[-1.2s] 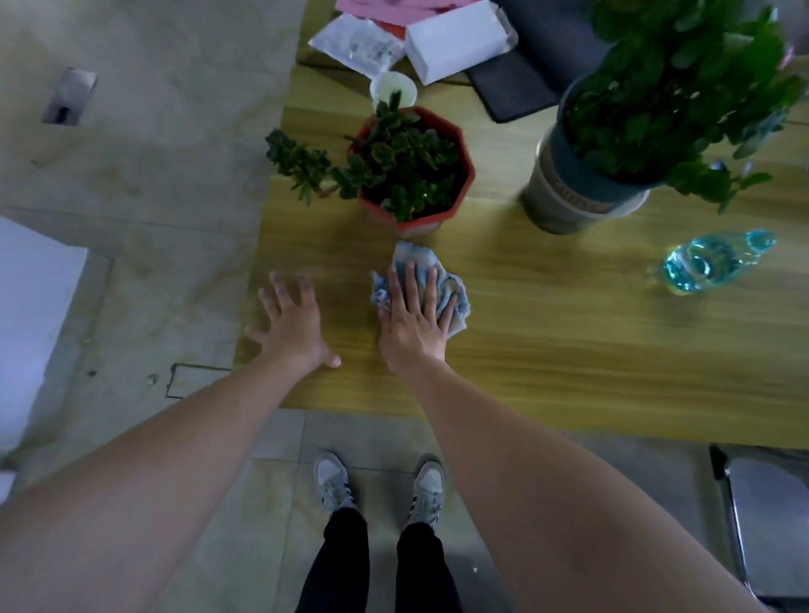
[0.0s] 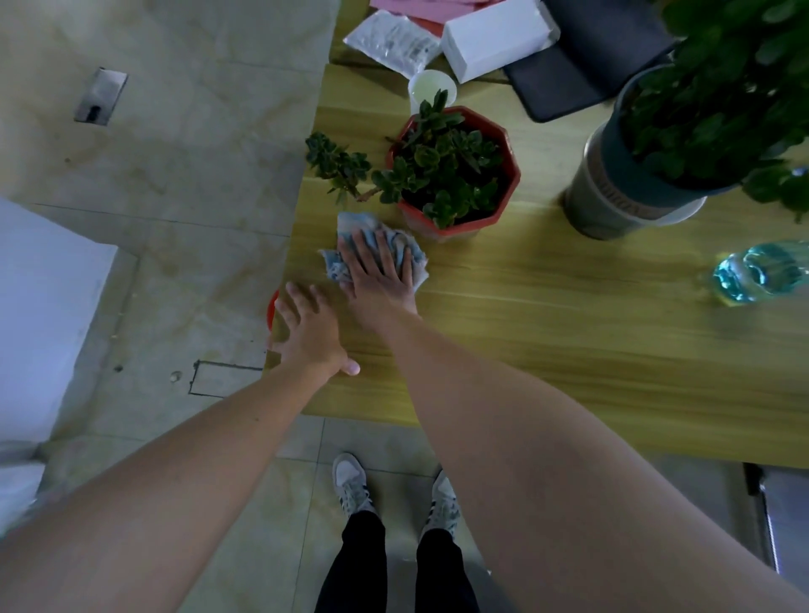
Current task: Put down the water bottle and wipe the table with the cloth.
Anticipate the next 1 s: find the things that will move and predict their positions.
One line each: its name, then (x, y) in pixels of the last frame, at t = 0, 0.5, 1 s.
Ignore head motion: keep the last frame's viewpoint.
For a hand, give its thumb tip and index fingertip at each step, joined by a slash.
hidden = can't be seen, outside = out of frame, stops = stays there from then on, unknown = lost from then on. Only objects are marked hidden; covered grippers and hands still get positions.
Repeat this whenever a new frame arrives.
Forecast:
crumpled light blue cloth: (375, 253) (461, 284) (551, 289)
left hand: (355, 375)/(309, 287) (398, 375)/(366, 283) (455, 382)/(461, 287)
right hand: (347, 273)/(350, 234) (430, 304)/(432, 265) (517, 304)/(525, 266)

